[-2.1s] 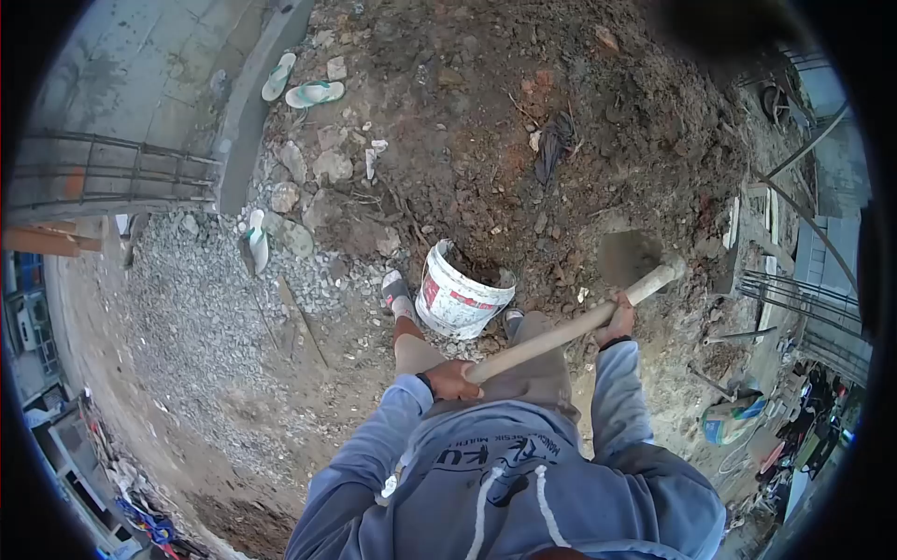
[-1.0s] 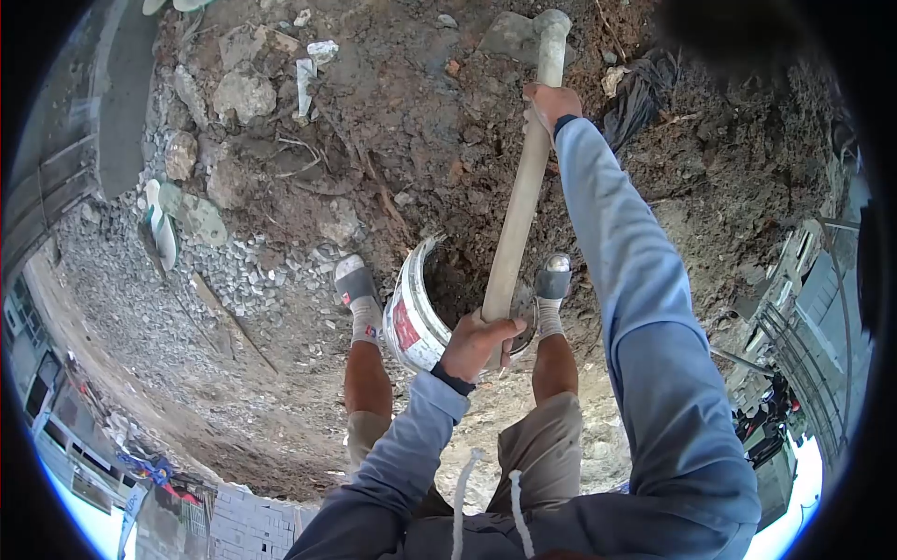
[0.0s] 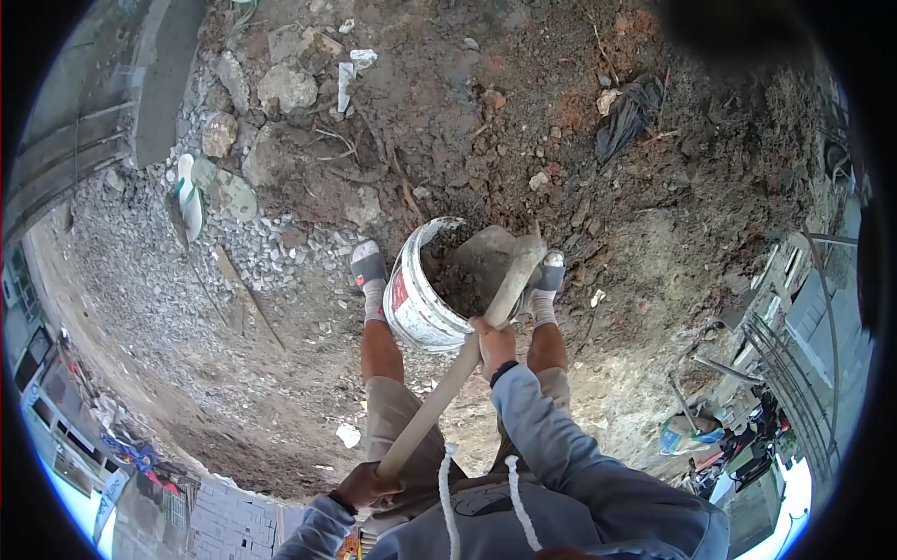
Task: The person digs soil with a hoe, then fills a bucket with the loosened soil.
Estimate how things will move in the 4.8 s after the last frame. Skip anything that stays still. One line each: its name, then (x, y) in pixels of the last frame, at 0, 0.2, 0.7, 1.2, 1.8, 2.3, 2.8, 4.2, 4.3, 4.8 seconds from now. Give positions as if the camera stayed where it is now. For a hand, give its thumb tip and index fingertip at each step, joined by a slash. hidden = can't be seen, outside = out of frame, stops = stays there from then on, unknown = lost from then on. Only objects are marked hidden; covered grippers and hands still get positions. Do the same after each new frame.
hoe with wooden handle: (474, 343) (550, 192) (408, 165) (402, 190) (479, 266) (483, 333) (698, 20) (713, 127) (685, 75) (588, 121)
left hand: (405, 485)/(400, 480) (471, 377)/(463, 371) (451, 278)/(463, 292) (438, 305)/(452, 321) (478, 405)/(476, 417) (395, 461)/(388, 453) (641, 128)/(612, 130) (621, 235)/(604, 229) (626, 155)/(606, 156) (582, 228)/(574, 247)
right hand: (474, 318)/(479, 317) (538, 151)/(546, 148) (382, 114)/(401, 104) (384, 139)/(398, 128) (470, 215)/(477, 214) (480, 311)/(488, 305) unknown

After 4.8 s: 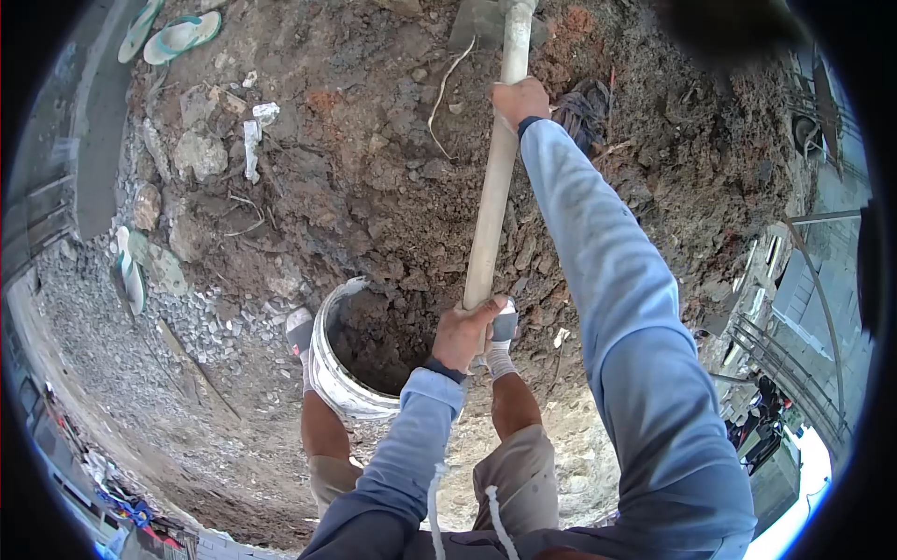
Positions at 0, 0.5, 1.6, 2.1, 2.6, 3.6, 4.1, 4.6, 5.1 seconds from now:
hoe with wooden handle: (502, 154) (429, 327) (604, 152) (506, 218) (460, 333) (400, 421) (391, 417) (380, 499) (468, 495)
white bucket with red label: (370, 350) (370, 350) (370, 350) (370, 350) (370, 350) (370, 350) (357, 375) (350, 427) (358, 426)
left hand: (503, 296)/(497, 317) (433, 460)/(434, 471) (555, 254)/(534, 267) (509, 346)/(511, 362) (430, 462)/(425, 470) (315, 434)/(321, 434) (315, 394)/(318, 402) (343, 490)/(351, 489) (338, 473)/(345, 466)
right hand: (496, 89)/(509, 93) (420, 267)/(436, 261) (660, 36)/(664, 44) (498, 160)/(524, 155) (464, 277)/(469, 280) (402, 383)/(409, 378) (387, 397)/(398, 389) (358, 516)/(368, 507) (449, 496)/(460, 476)

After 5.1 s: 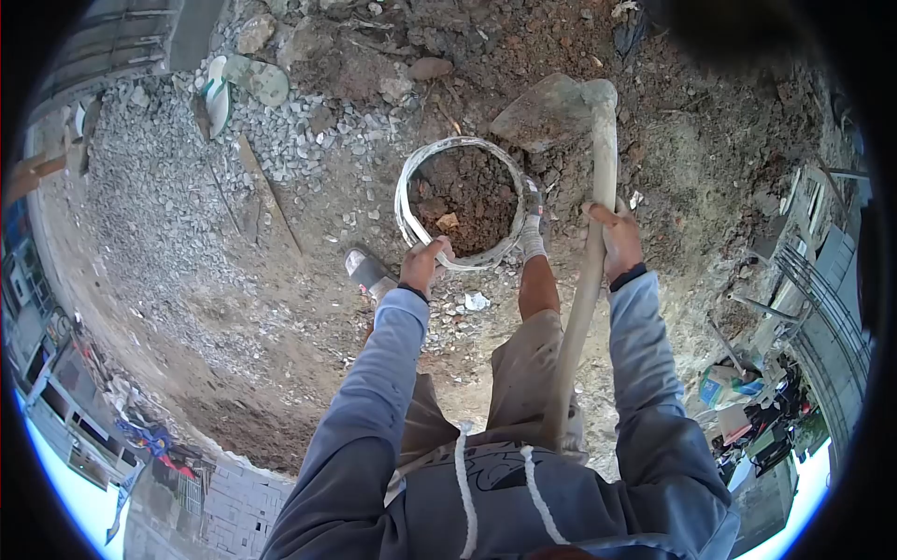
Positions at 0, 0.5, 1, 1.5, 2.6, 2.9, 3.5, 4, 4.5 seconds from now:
hoe with wooden handle: (598, 238) (624, 198) (659, 217) (637, 211) stops
white bucket with red label: (462, 203) (480, 194) (492, 202) (537, 314) (216, 419) (183, 456) (221, 470) (245, 484) (235, 493)
left hand: (438, 239)/(443, 241) (497, 190)/(504, 192) (489, 216)/(488, 233) outside outside/(194, 542) outside/(176, 545) (207, 524)/(213, 517) (224, 518)/(231, 515) (229, 520)/(233, 518)
right hand: (590, 208)/(594, 197) (638, 242)/(649, 225) (653, 250)/(650, 245) (641, 211)/(601, 215) (208, 354)/(235, 345) (152, 407)/(173, 396) (188, 448)/(199, 438) (218, 467)/(226, 457) (212, 483)/(218, 478)

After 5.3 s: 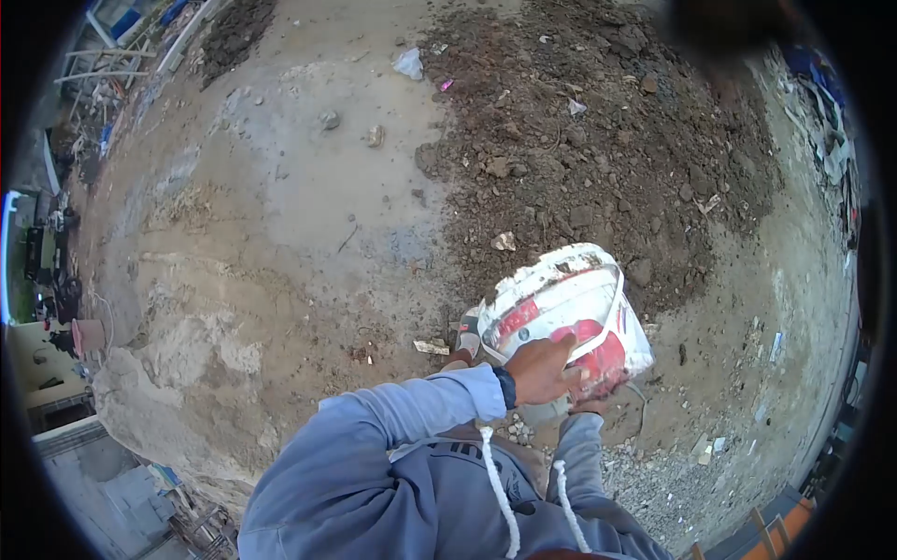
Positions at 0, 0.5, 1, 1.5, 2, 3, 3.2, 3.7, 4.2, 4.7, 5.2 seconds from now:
white bucket with red label: (568, 325) (570, 56) (540, 231) (495, 237) (444, 426) (528, 519) (538, 524) (610, 536) (638, 520) outside outside
left hand: (584, 370)/(567, 345) (552, 51)/(535, 67) (553, 185)/(541, 200) (500, 278)/(495, 298) (397, 451)/(410, 458) (512, 545)/(529, 533) (537, 553)/(548, 544) (609, 555)/(617, 546) (639, 534)/(640, 531) outside outside
right hand: (625, 368)/(608, 345) (697, 120)/(687, 129) (625, 269)/(611, 277) (656, 280)/(660, 287) (684, 336)/(684, 340) (685, 330)/(686, 323) (647, 346)/(644, 336) (686, 376)/(684, 377) (578, 410)/(576, 403) outside (424, 519)/(430, 516)

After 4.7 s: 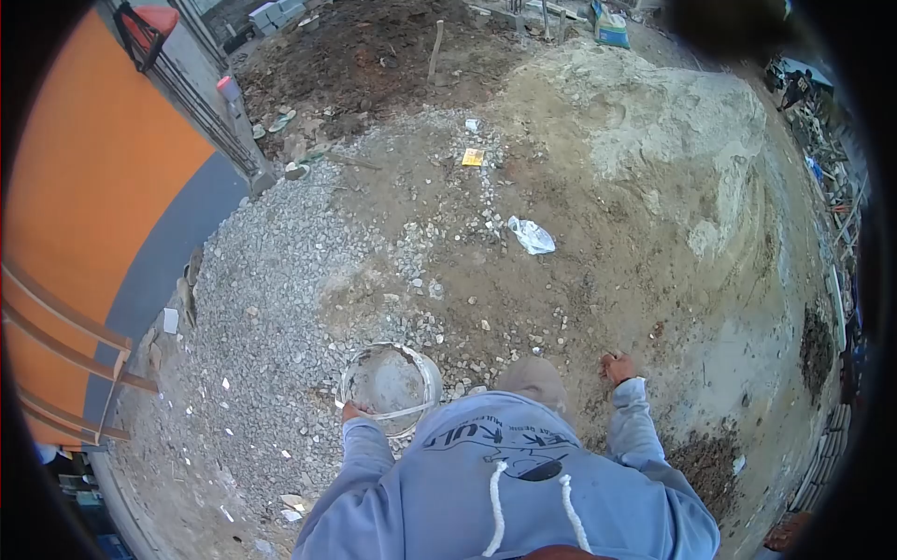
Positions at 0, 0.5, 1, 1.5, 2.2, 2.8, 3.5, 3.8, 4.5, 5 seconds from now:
white bucket with red label: (391, 389) (383, 351) (401, 293) (406, 159) (436, 135) (446, 116) (422, 61) (442, 62) (462, 97) (459, 98)
left hand: (344, 398)/(353, 402) (350, 338)/(363, 343) (369, 263)/(378, 269) (381, 126)/(387, 127) (424, 88)/(430, 96) (432, 80)/(437, 80) (420, 29)/(425, 28) (425, 33)/(429, 30) (452, 67)/(457, 73) (466, 36)/(472, 36)
right hand: (606, 358)/(603, 363) (610, 327)/(607, 332) (586, 150)/(586, 157) (587, 121)/(587, 128) (589, 79)/(589, 79) (545, 32)/(547, 35) (495, 2)/(497, 3) outside (423, 20)/(423, 21) (385, 58)/(384, 56)

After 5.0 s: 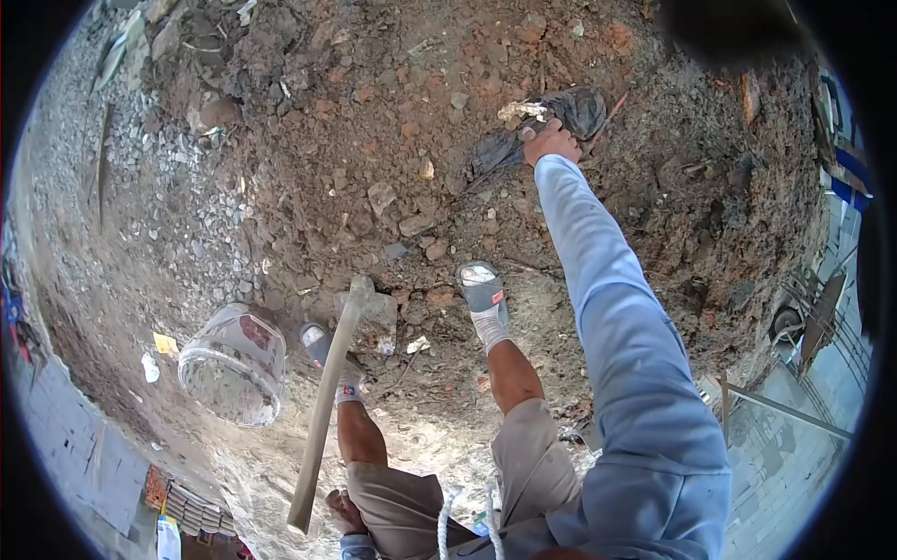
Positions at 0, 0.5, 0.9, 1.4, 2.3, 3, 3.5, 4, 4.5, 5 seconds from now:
crumpled black plastic bag: (544, 126) (558, 107) (634, 277) (760, 371) hidden (125, 107) stops
thin brown twig: (521, 265) (521, 265) (521, 265) (521, 265) (521, 265) (521, 265) (521, 265) (533, 276) (547, 226) (573, 180)
left hand: (343, 493)/(347, 496) (355, 481)/(358, 483) (342, 503)/(345, 498) (324, 520)/(330, 513) (367, 527)/(367, 528) (333, 540)/(338, 532) (374, 489)/(359, 478) (374, 475)/(357, 470) (379, 477)/(362, 471) (383, 477)/(368, 473)
right hand: (531, 132)/(557, 128) (589, 111)/(590, 113) (652, 353)/(660, 343) (743, 438)/(758, 409) outside/(156, 543) (669, 328)/(668, 332) (553, 345)/(564, 325) (543, 278)/(546, 266) (558, 259)/(568, 243) (574, 208)/(586, 195)

